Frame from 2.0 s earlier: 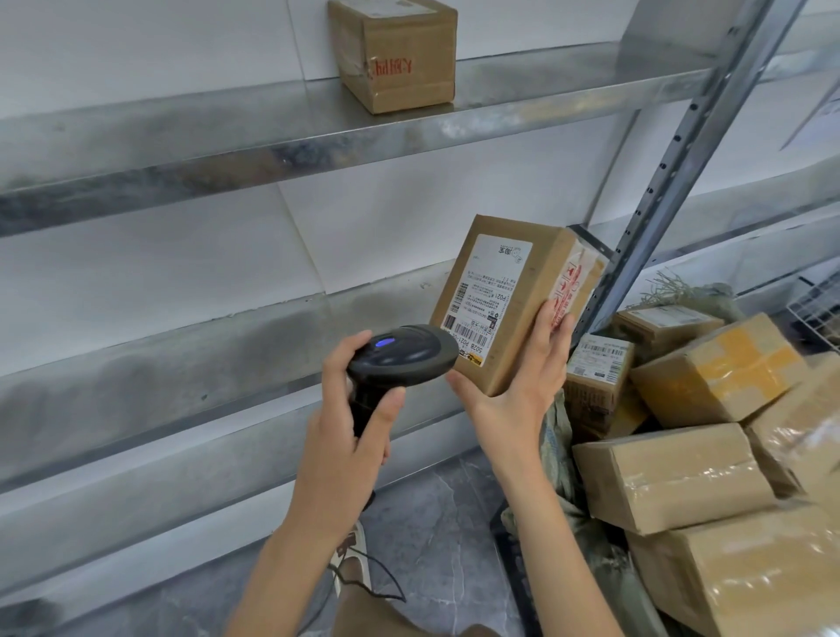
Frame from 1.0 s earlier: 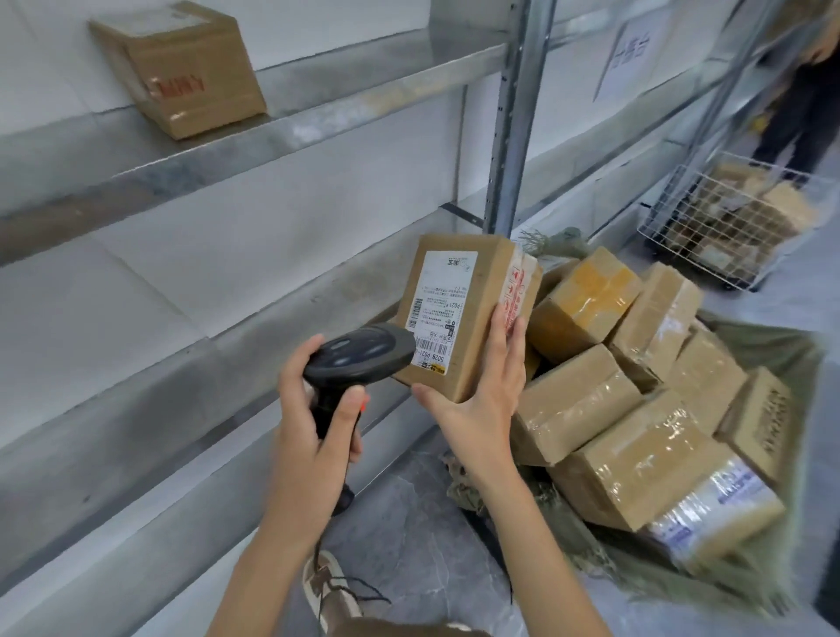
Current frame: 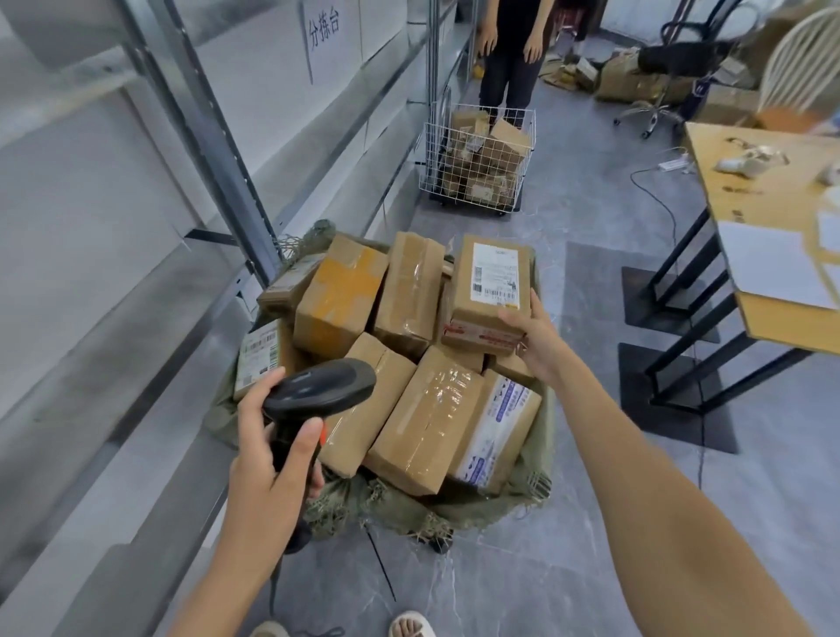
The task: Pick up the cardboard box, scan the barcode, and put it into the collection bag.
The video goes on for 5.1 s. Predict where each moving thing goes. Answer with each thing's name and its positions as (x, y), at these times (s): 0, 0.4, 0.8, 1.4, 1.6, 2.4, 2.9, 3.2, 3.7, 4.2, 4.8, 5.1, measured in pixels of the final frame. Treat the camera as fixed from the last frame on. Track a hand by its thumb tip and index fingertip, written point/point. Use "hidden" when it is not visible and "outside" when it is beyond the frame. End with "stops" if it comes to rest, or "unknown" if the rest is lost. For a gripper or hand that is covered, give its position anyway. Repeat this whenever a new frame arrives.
black barcode scanner: (306, 405) (345, 378) (332, 366) outside outside hidden hidden hidden hidden hidden hidden hidden
cardboard box with red-and-white tape: (490, 293) (495, 283) (494, 284) (501, 278) stops
left hand: (315, 427)/(290, 376) (354, 390)/(327, 349) (342, 387)/(319, 335) outside outside unknown
right hand: (492, 314)/(508, 285) (507, 298)/(526, 278) (513, 284)/(548, 247) (132, 412)/(117, 343) outside outside unknown

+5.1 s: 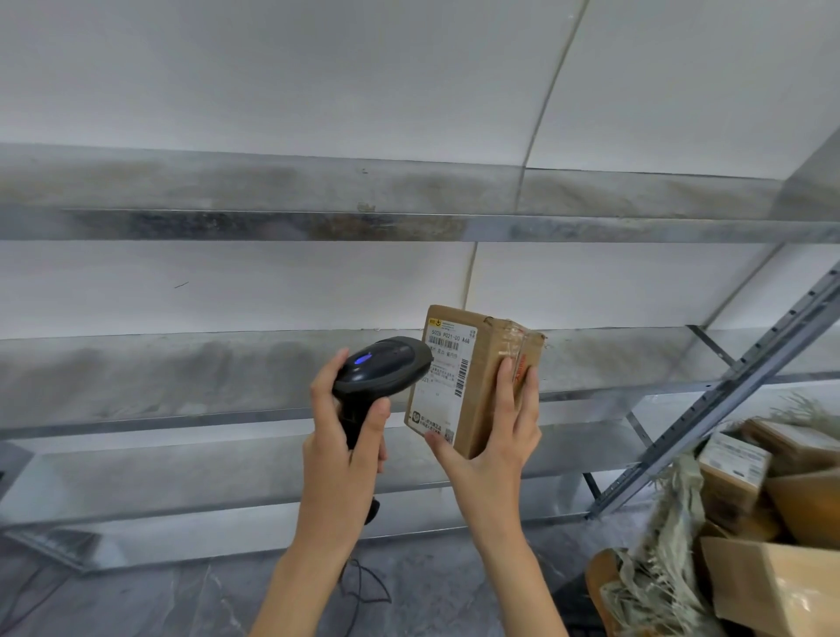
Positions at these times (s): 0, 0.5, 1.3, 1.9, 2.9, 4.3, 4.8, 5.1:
black barcode scanner: (370, 381) (436, 380) outside outside outside outside outside outside
small cardboard box with red lettering: (472, 381) (539, 404) outside outside outside outside hidden hidden
left hand: (388, 407)/(355, 354) (451, 408)/(419, 355) outside outside outside outside outside/(496, 632) outside
right hand: (422, 434)/(504, 359) (481, 454)/(579, 386) outside outside outside outside outside outside

